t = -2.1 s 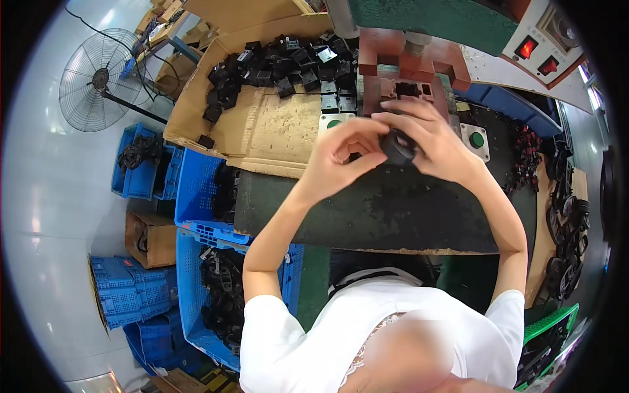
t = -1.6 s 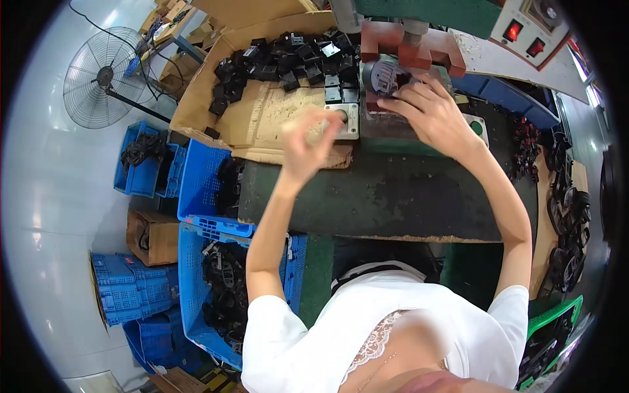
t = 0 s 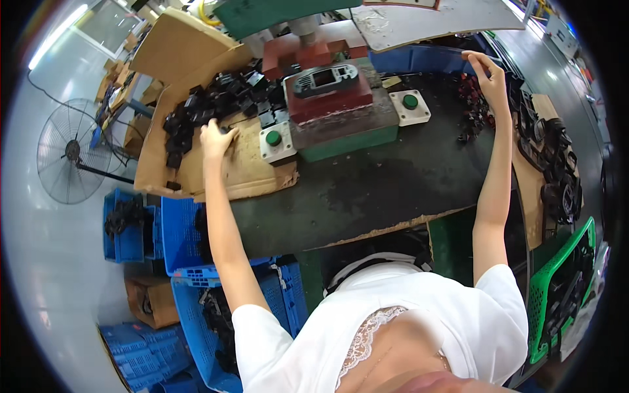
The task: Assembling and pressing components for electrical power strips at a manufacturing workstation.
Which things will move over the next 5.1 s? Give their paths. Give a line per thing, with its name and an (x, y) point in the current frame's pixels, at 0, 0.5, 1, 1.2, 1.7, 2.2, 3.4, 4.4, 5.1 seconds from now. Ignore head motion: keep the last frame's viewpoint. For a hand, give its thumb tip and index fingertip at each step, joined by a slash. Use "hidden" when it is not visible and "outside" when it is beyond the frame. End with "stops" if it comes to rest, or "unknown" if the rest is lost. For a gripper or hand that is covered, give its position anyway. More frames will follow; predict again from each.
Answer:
black square socket module: (224, 130) (226, 126) (238, 114) (241, 112) (241, 123) (235, 129) (325, 76) stops
red rocker switch: hidden hidden hidden (428, 81) (423, 80) (395, 74) (349, 69) (347, 71) hidden
left hand: (235, 131)/(220, 123) (234, 133)/(224, 123) (246, 127)/(232, 98) (245, 123)/(237, 93) (234, 127)/(237, 119) (242, 133)/(228, 119) (330, 87)/(322, 66) (278, 146)/(276, 142) (282, 139)/(279, 135)
right hand: (468, 58)/(463, 55) (412, 85)/(400, 72) (424, 87)/(418, 75) (423, 85)/(426, 76) (414, 86)/(413, 72) (401, 79)/(389, 61) (351, 73)/(347, 64) (422, 111)/(415, 100) (424, 112)/(418, 98)

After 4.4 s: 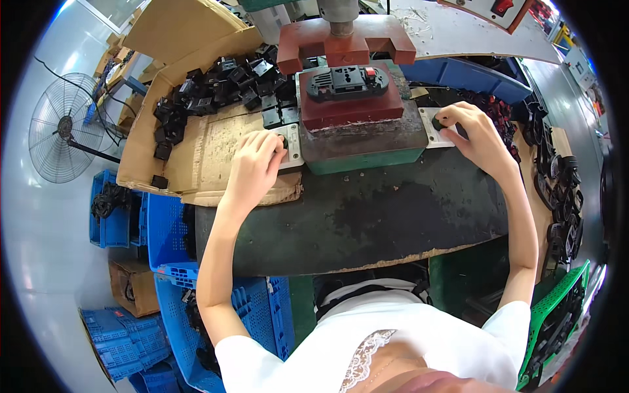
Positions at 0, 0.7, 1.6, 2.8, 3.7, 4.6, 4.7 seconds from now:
black oval power strip housing: (347, 83) (347, 83) (345, 85) (359, 117) (360, 160) (347, 164) (348, 167)
black square socket module: (346, 78) (346, 78) (348, 86) (354, 115) (364, 169) (350, 174) (351, 176)
red rocker switch: (371, 74) hidden (370, 84) (376, 97) (376, 157) hidden hidden
left hand: (280, 152)/(278, 147) (285, 145)/(283, 141) (340, 108)/(317, 67) (336, 138)/(334, 111) (343, 171)/(354, 158) (346, 169)/(328, 170) (355, 177)/(331, 167)
right hand: (448, 132)/(444, 119) (449, 133)/(447, 117) (542, 166)/(553, 164) (530, 127)/(534, 110) (379, 161)/(373, 133) (383, 163)/(372, 136) (382, 166)/(369, 141)

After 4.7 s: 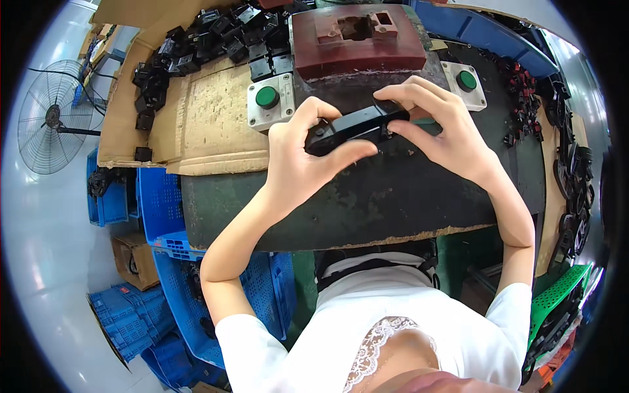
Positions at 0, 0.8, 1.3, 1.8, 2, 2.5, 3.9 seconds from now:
black oval power strip housing: (356, 126) (360, 138) (382, 168) (385, 170) (384, 165) (381, 166) (378, 157)
black square socket module: (360, 138) (363, 151) (385, 177) (387, 178) (387, 175) (384, 175) (378, 166)
left hand: (364, 139)/(334, 126) (373, 161)/(353, 138) (391, 188)/(379, 165) (393, 187)/(380, 167) (392, 186)/(382, 164) (390, 185)/(379, 164) (387, 170)/(369, 156)
right hand: (397, 126)/(383, 95) (395, 139)/(399, 123) (411, 169)/(421, 159) (412, 169)/(415, 157) (413, 165)/(407, 145) (408, 168)/(408, 153) (408, 155)/(400, 135)

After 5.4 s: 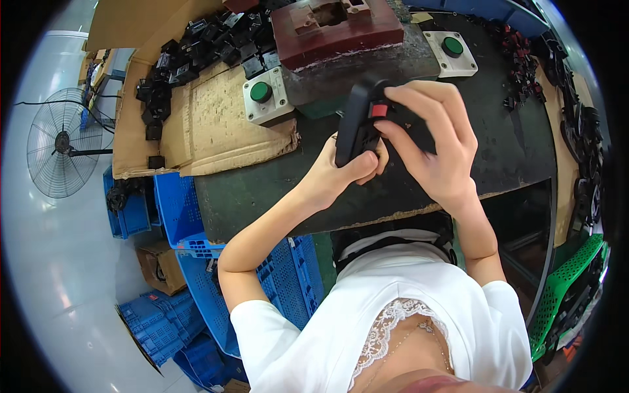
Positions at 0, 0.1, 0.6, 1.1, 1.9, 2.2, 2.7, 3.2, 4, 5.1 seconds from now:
black oval power strip housing: (358, 126) (360, 127) (355, 123) (360, 134) (357, 120) (357, 120) (370, 127) (374, 130) (374, 126) (365, 135)
black square socket module: (369, 140) (371, 140) (359, 144) (348, 147) (352, 138) hidden hidden hidden hidden hidden
red rocker switch: (378, 111) (380, 112) (371, 99) (369, 99) (371, 116) (370, 113) hidden hidden hidden hidden
left hand: (378, 160)/(387, 145) (376, 149)/(387, 147) (360, 123)/(381, 145) (333, 105)/(380, 116) (364, 125)/(347, 116) (367, 127)/(343, 112) (384, 152)/(364, 119) (384, 153)/(365, 128) (378, 138)/(363, 124) (368, 146)/(361, 126)
right hand: (389, 117)/(398, 89) (387, 118)/(389, 93) (379, 107)/(374, 90) (381, 110)/(374, 90) (380, 114)/(376, 84) (379, 117)/(373, 80) (394, 128)/(388, 106) (394, 133)/(381, 109) (389, 129)/(396, 114) (385, 135)/(382, 117)

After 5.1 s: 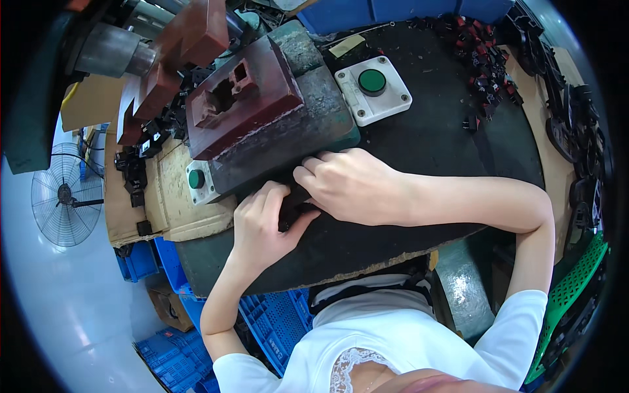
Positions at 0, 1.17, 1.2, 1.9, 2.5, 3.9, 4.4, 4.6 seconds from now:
left hand: (305, 210)/(291, 195) (307, 227)/(289, 193) (306, 226)/(287, 193) (292, 220)/(273, 188) (293, 220)/(272, 186) (299, 215)/(278, 181) (300, 220)/(276, 187) (296, 221)/(270, 187)
right hand: (320, 197)/(314, 179) (388, 28)/(385, 23) (388, 28)/(387, 24) outside/(424, 1) (422, 4)/(430, 5) (428, 20)/(430, 3) (315, 217)/(320, 171) (307, 196)/(289, 170)

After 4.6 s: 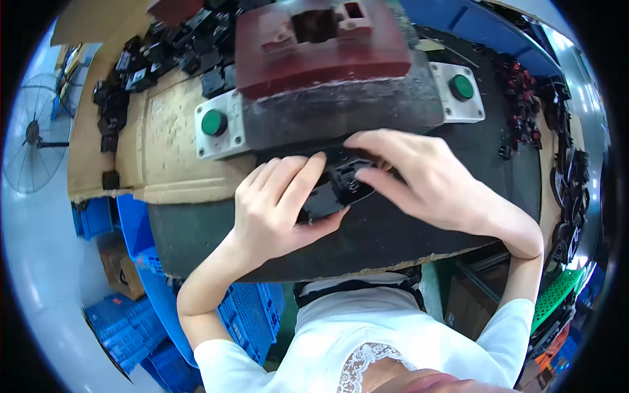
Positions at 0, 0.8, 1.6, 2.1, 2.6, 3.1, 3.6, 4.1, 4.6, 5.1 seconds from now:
black oval power strip housing: (336, 185) (354, 180) (351, 185) (328, 197) (330, 198) (331, 193) (332, 185) (340, 195) (318, 177) (317, 204)
black square socket module: (321, 200) hidden hidden (320, 207) (319, 206) (319, 202) (321, 201) (328, 211) (321, 195) (331, 220)
red rocker switch: (350, 181) hidden hidden (351, 193) (353, 196) (353, 191) (350, 186) (354, 197) hidden hidden
left hand: (330, 202)/(325, 155) (329, 205)/(337, 176) (318, 197)/(327, 183) (330, 217)/(321, 171) (337, 229)/(323, 182) (341, 227)/(327, 179) (335, 205)/(323, 165) (337, 215)/(331, 174) (329, 213)/(290, 128) (347, 261)/(336, 190)
right hand: (366, 176)/(355, 141) (373, 185)/(358, 159) (364, 187)/(351, 170) (362, 180)/(342, 159) (359, 177)/(337, 167) (357, 172)/(337, 161) (361, 194)/(340, 148) (362, 190)/(342, 156) (357, 190)/(346, 163) (370, 188)/(351, 161)

